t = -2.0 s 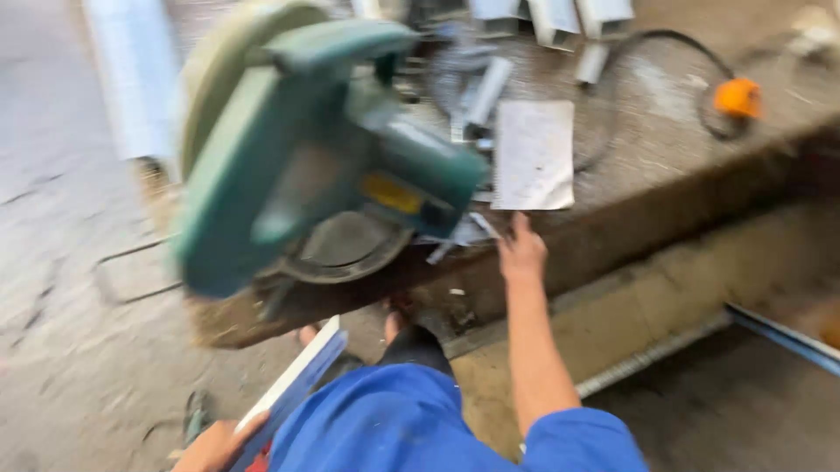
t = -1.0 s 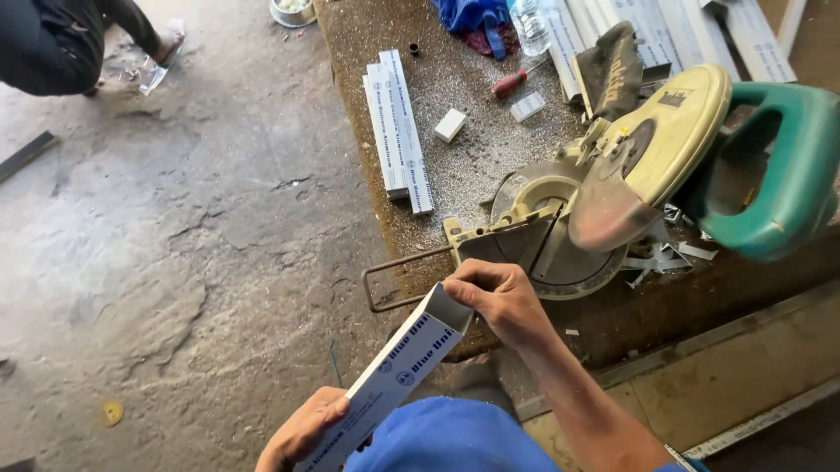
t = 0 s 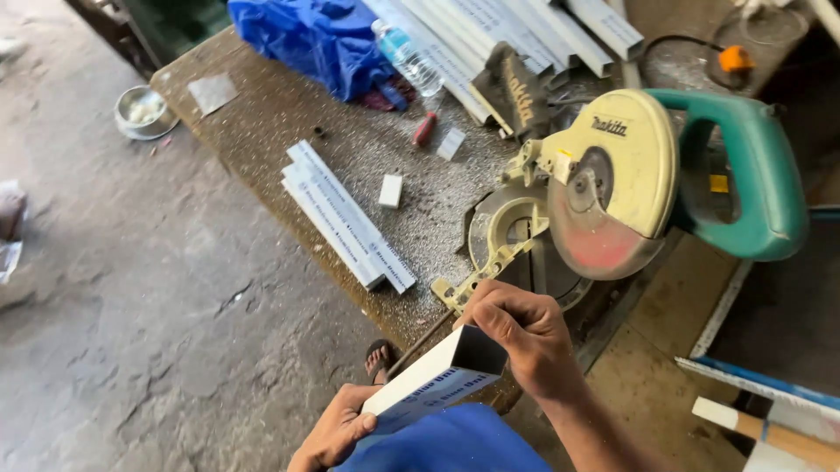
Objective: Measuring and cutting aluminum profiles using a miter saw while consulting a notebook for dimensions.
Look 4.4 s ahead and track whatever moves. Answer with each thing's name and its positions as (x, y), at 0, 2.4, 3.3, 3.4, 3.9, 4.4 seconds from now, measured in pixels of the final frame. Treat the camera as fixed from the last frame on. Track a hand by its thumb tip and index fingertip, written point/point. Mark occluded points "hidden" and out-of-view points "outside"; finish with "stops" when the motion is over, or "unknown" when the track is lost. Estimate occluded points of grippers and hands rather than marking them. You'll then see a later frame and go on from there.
Makita miter saw with green handle: (617, 190) (617, 190) (614, 196) (613, 201) (599, 238) (591, 245)
aluminum tube with printed white film: (427, 383) (313, 353) stops
aluminum tube with printed white film: (335, 223) (319, 216) (493, 285) stops
left hand: (373, 415)/(371, 423) (339, 243)/(314, 226) (483, 313)/(455, 317) (478, 313)/(451, 318) (482, 308)/(463, 324) (488, 306)/(463, 327)
right hand: (479, 308)/(471, 339) (604, 419)/(599, 393) (746, 106)/(778, 74) (759, 117)/(751, 124) (740, 214)/(681, 252) (726, 242)/(668, 273)

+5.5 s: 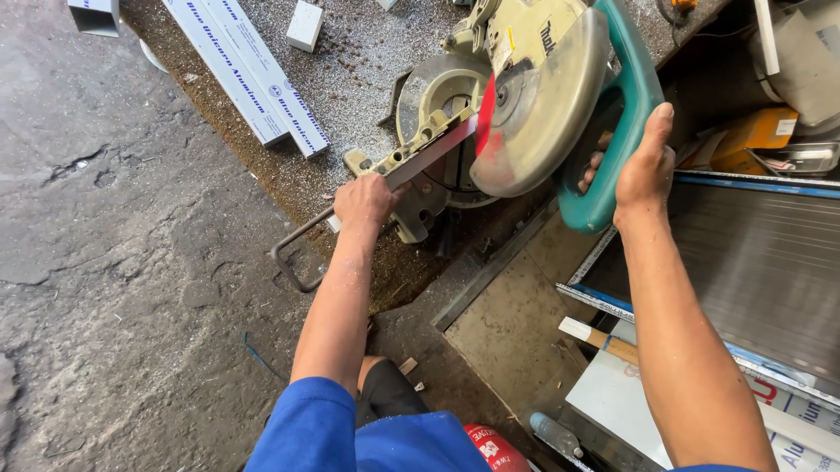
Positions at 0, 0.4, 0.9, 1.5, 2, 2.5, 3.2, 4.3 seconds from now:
Makita miter saw with green handle: (532, 108) (529, 105) (531, 105) (524, 109) (512, 120) (508, 113) (615, 74) (581, 46)
aluminum tube with printed white film: (415, 163) (415, 162) (416, 164) (413, 164) (414, 164) (410, 177) (411, 346) (419, 166)
left hand: (410, 191)/(377, 202) (408, 191)/(378, 202) (409, 192)/(378, 204) (406, 191)/(378, 205) (407, 189)/(378, 204) (401, 198)/(372, 216) (378, 411)/(361, 362) (401, 190)/(368, 208)
right hand: (666, 103)/(597, 142) (662, 107)/(594, 144) (660, 112)/(592, 148) (640, 132)/(579, 162) (605, 164)/(551, 182) (588, 167)/(562, 170) (398, 383)/(393, 339) outside

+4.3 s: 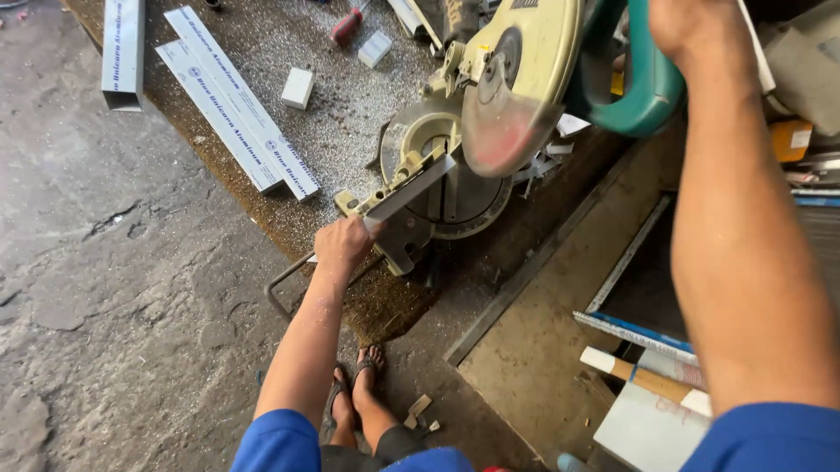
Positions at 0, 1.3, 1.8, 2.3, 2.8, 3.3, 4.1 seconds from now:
Makita miter saw with green handle: (514, 85) (482, 137) (480, 137) (480, 137) (480, 136) (480, 139) (470, 152)
right hand: outside (615, 132)/(554, 171) (612, 138)/(552, 175) (610, 139)/(552, 178) (608, 143)/(549, 180) (597, 151)/(539, 183) (564, 192)/(510, 210)

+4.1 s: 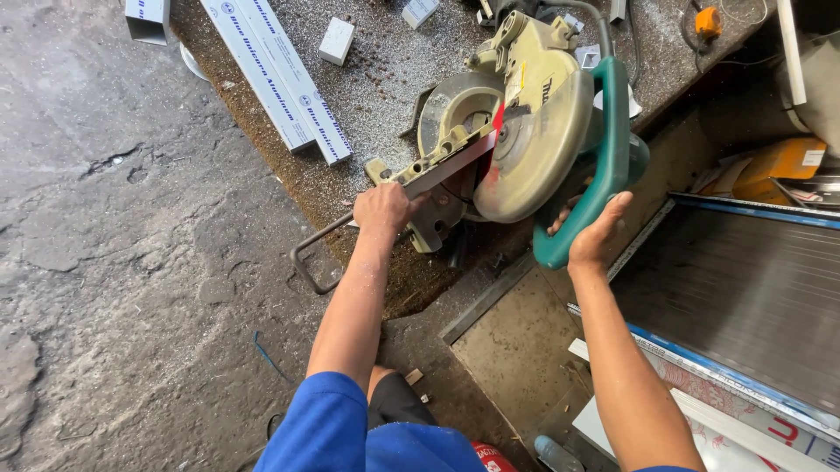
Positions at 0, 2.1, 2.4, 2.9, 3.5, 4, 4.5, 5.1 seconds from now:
Makita miter saw with green handle: (532, 134) (569, 86) (569, 86) (582, 91) (573, 117) (555, 119) stops
aluminum tube with printed white film: (436, 173) outside stops
aluminum tube with printed white film: (256, 72) (243, 11) outside (447, 188) (448, 178) (440, 175) stops
left hand: (424, 200)/(398, 215) (301, 82)/(261, 78) (284, 98)/(245, 65) (421, 213)/(394, 225) (422, 198)/(396, 218) stops
right hand: (632, 187)/(565, 199) (627, 196)/(694, 134) (686, 77)/(787, 30) (695, 53)/(766, 2) (730, 92)/(648, 139) (705, 122)/(630, 161) (693, 131)/(625, 167) (689, 138)/(620, 171)

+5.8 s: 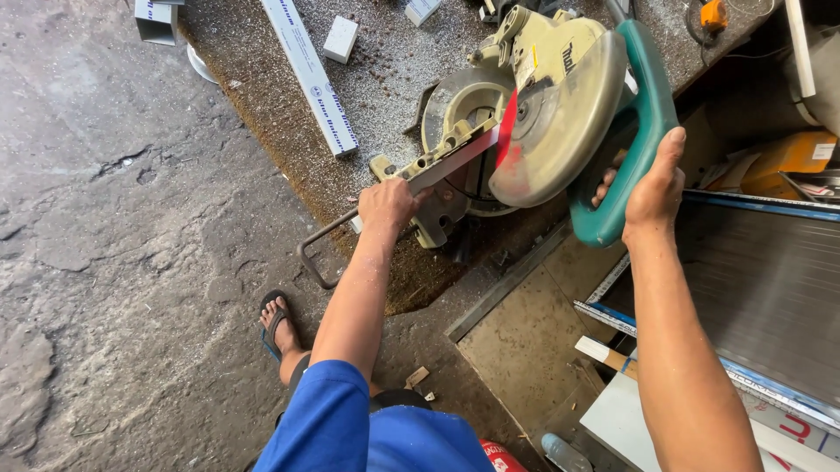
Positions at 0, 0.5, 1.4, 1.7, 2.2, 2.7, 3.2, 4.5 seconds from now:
Makita miter saw with green handle: (551, 114) (541, 120) (565, 98) (560, 104) (552, 113) (545, 119) (533, 132) (622, 67)
aluminum tube with printed white film: (441, 168) (441, 167) (444, 166) (442, 168) (441, 168) (442, 168) (441, 169) outside
left hand: (431, 193)/(400, 210) (426, 192)/(402, 207) (432, 192)/(401, 207) (430, 196)/(401, 205) (431, 194)/(402, 208) (427, 194)/(403, 209) (428, 192)/(404, 206) outside/(305, 465)
right hand: (685, 130)/(616, 164) (655, 154)/(596, 177) (739, 76)/(656, 124) (725, 91)/(645, 135) (689, 128)/(620, 160) (661, 148)/(599, 170) (613, 194)/(561, 200) (445, 352)/(389, 366)

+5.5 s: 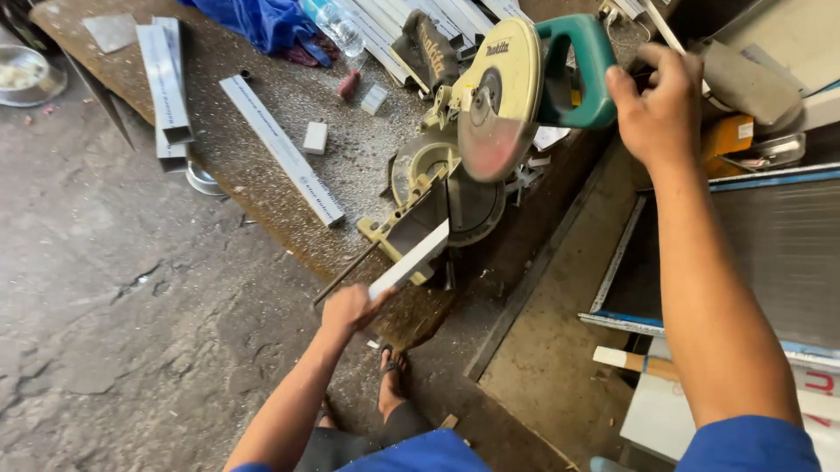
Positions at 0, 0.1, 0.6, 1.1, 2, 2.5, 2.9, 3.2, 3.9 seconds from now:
Makita miter saw with green handle: (496, 115) (501, 107) (500, 130) (478, 151) (477, 152) (478, 149) (478, 151) (477, 153) (472, 162)
aluminum tube with printed white film: (404, 266) (410, 239) (414, 217) stops
left hand: (389, 284)/(362, 307) (399, 255)/(374, 279) (406, 239)/(383, 248) (408, 239)/(391, 257) stops
right hand: (613, 70)/(638, 48) (598, 34)/(631, 17) (592, 70)/(594, 78) (569, 132)/(540, 172) (568, 143)/(537, 178) (572, 135)/(539, 173) (568, 143)/(536, 179) (566, 152)/(534, 185) (550, 188)/(517, 210)

